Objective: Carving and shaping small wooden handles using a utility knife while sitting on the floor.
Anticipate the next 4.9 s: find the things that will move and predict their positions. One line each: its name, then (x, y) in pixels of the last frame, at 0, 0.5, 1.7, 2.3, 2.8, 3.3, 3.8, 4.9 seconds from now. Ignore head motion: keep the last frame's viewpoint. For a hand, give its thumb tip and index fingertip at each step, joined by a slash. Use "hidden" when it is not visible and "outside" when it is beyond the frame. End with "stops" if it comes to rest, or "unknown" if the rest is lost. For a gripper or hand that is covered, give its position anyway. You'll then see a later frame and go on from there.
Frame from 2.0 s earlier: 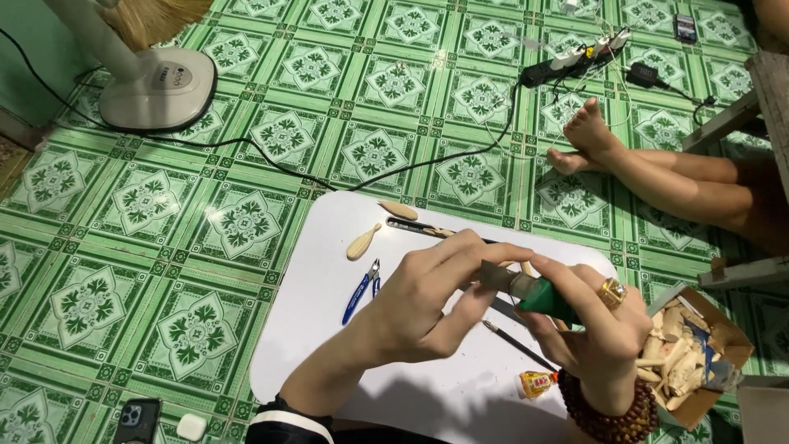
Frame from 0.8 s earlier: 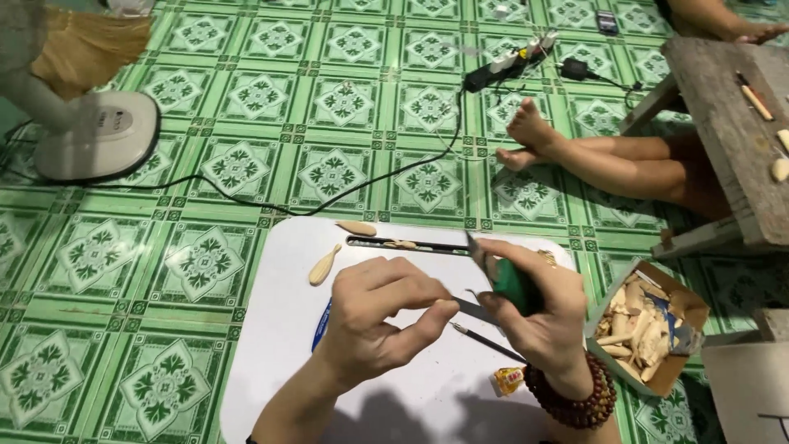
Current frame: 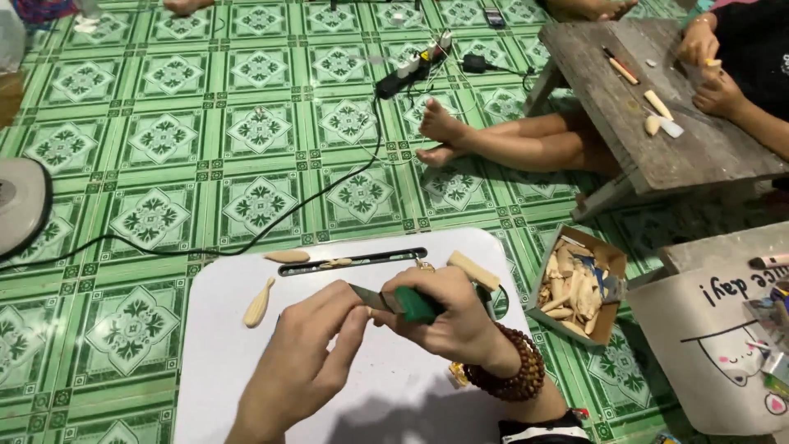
green utility knife: (407, 303) (403, 313) (379, 278) (388, 268) (387, 282) (406, 253) (423, 250) (404, 269)
pointed wooden handle piece: (369, 313) (323, 308) (338, 259) (325, 269) (347, 262) (343, 272) (313, 242) (332, 293)
left hand: (363, 316)/(379, 320) (350, 331)/(326, 281) (349, 292)/(346, 245) (341, 282)/(343, 248) (338, 299)/(344, 250) (354, 283)/(355, 250) (329, 259)/(330, 216) (362, 289)/(352, 266)
right hand: (377, 322)/(384, 298) (372, 331)/(379, 319) (376, 288)/(374, 243) (377, 283)/(388, 228) (385, 277)/(384, 232) (394, 258)/(403, 216) (402, 267)/(416, 236) (390, 280)/(403, 243)

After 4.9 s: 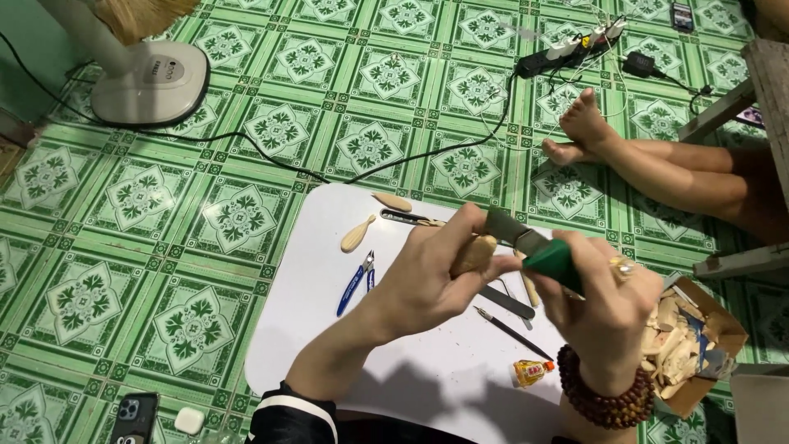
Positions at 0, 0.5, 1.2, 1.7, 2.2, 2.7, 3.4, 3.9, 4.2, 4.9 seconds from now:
green utility knife: (545, 257) (564, 297) (548, 341) (551, 323) (539, 345) (554, 297) (551, 320) (581, 274) (550, 275) (536, 276)
pointed wooden handle piece: (473, 254) (465, 266) (482, 285) (458, 270) (473, 286) (435, 262) (481, 274) (479, 240) (487, 249) (498, 248)
left hand: (507, 262)/(506, 235) (484, 284)/(485, 269) (503, 298)/(489, 274) (477, 282)/(451, 256) (498, 308)/(470, 275) (445, 271)/(435, 243) (506, 293)/(493, 262) (494, 272)/(519, 220) (493, 272)/(514, 240) (524, 289)/(512, 248)
right hand: (524, 262)/(554, 230) (512, 286)/(551, 270) (508, 305)/(527, 291) (506, 307)/(519, 283) (493, 314)/(508, 313) (505, 300)/(503, 281) (500, 300)/(514, 301) (525, 290)/(557, 255) (536, 309)/(547, 247) (524, 287)/(538, 250)

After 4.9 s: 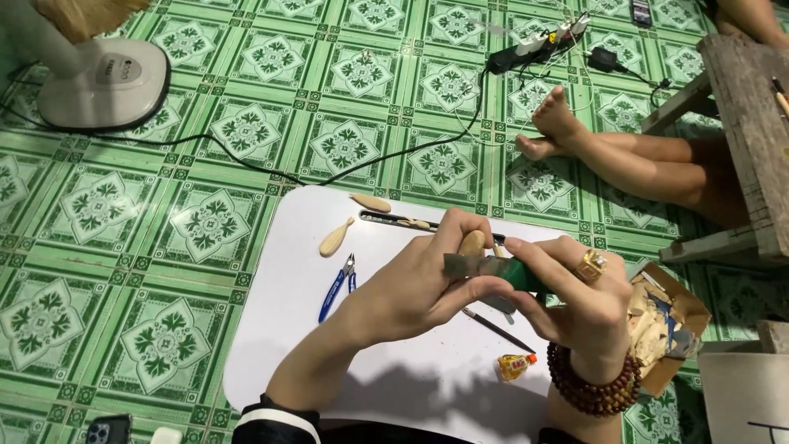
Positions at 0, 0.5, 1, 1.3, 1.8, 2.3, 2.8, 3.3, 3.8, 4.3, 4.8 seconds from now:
green utility knife: (509, 271) (513, 266) (516, 266) (517, 262) (513, 265) (527, 256) (513, 261) (517, 269) (574, 250) (585, 260) (624, 253)
pointed wooden handle piece: (471, 245) (478, 242) (476, 238) (481, 236) (481, 241) (476, 235) (482, 238) (476, 241) (481, 242) (509, 248) (527, 238)
left hand: (498, 285)/(484, 244) (499, 283)/(483, 232) (504, 283)/(476, 221) (504, 284)/(477, 216) (495, 284)/(477, 240) (505, 286)/(478, 221) (499, 277)/(485, 222) (506, 280)/(486, 228) (503, 260)/(482, 223) (501, 266)/(500, 235) (489, 251)/(497, 225)
right hand: (498, 282)/(510, 245) (488, 269)/(517, 234) (496, 275)/(515, 234) (500, 269)/(517, 229) (482, 268)/(512, 231) (517, 266)/(529, 223) (501, 267)/(514, 228) (505, 280)/(515, 237) (525, 259)/(558, 210) (530, 259)/(530, 240) (569, 253)/(566, 230)

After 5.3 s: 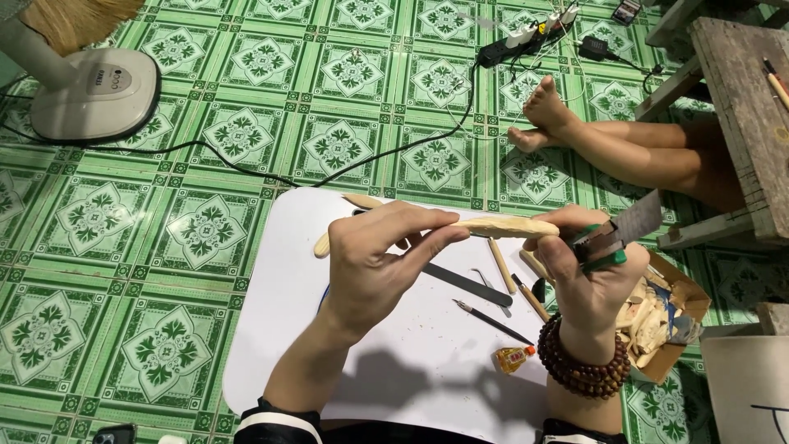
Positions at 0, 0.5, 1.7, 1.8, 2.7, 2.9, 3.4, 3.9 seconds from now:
green utility knife: (604, 241) (614, 235) (572, 238) (554, 239) (507, 241) (501, 242) (554, 225) (500, 247)
pointed wooden handle piece: (505, 227) (511, 224) (480, 224) (477, 221) (472, 205) (472, 206) (456, 231) (466, 221)
left hand: (462, 236)/(459, 220) (459, 241)/(442, 200) (479, 248)/(482, 194) (473, 239)/(475, 208) (468, 241)/(491, 189) (475, 231)/(491, 189) (460, 238)/(464, 215) (471, 249)/(470, 211)
right hand: (545, 241)/(546, 220) (556, 240)/(549, 217) (518, 247)/(502, 231) (500, 252)/(493, 228) (487, 258)/(503, 208) (486, 259)/(500, 211) (535, 235)/(558, 192) (489, 257)/(507, 214)

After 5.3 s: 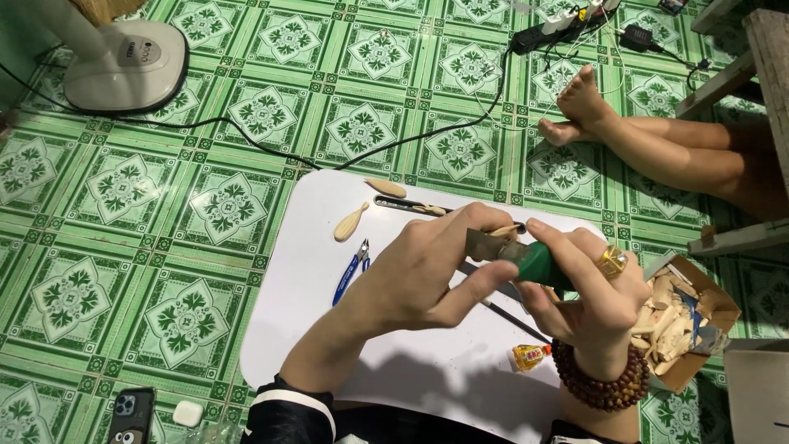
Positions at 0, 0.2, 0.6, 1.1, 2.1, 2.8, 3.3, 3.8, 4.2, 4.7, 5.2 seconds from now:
green utility knife: (530, 259) (529, 253) (541, 245) (532, 249) (531, 261) (623, 251) (628, 282) (661, 253) (589, 231) (539, 244) (533, 249)
pointed wooden handle piece: (501, 231) (504, 227) (486, 225) (490, 228) (498, 234) (498, 233) (518, 258) (511, 229) (498, 199) (505, 202) (506, 215)
left hand: (507, 269)/(504, 232) (511, 261)/(503, 226) (505, 239)/(481, 232) (505, 245)/(517, 201) (507, 287)/(502, 248) (502, 245)/(501, 239) (522, 267)/(530, 246) (518, 240)/(519, 216) (499, 214)/(510, 176) (495, 256)/(510, 200) (509, 252)/(507, 204)
right hand: (519, 269)/(532, 224) (519, 261)/(539, 219) (530, 251)/(564, 212) (517, 258)/(544, 214) (521, 269)/(535, 225) (572, 253)/(579, 227) (546, 278)/(555, 256) (592, 247)/(596, 237) (564, 248)/(570, 203) (516, 256)/(540, 211) (515, 255)/(542, 214)

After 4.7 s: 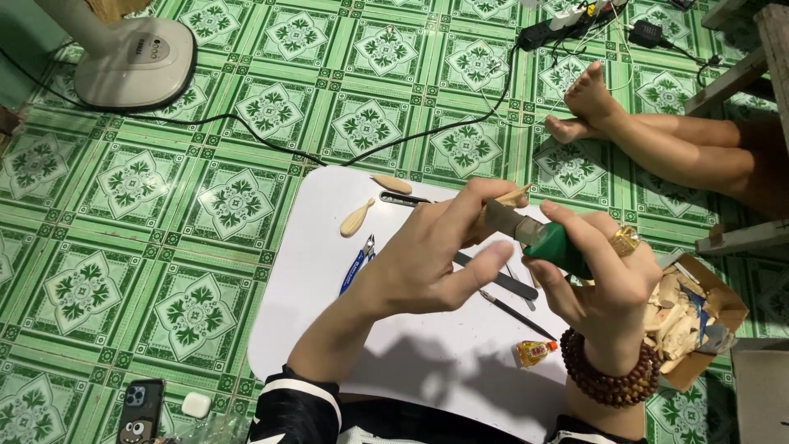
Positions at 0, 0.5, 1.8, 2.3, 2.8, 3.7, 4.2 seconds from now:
pointed wooden handle piece: (509, 197) (510, 211) (517, 209) (513, 216) (513, 217) (517, 221) (514, 224)
left hand: (500, 252)/(514, 195) (513, 248)/(511, 199) (515, 242)/(512, 208) (522, 267)/(511, 210) (520, 261)/(516, 212) (520, 255)/(518, 214) (519, 263)/(517, 220)

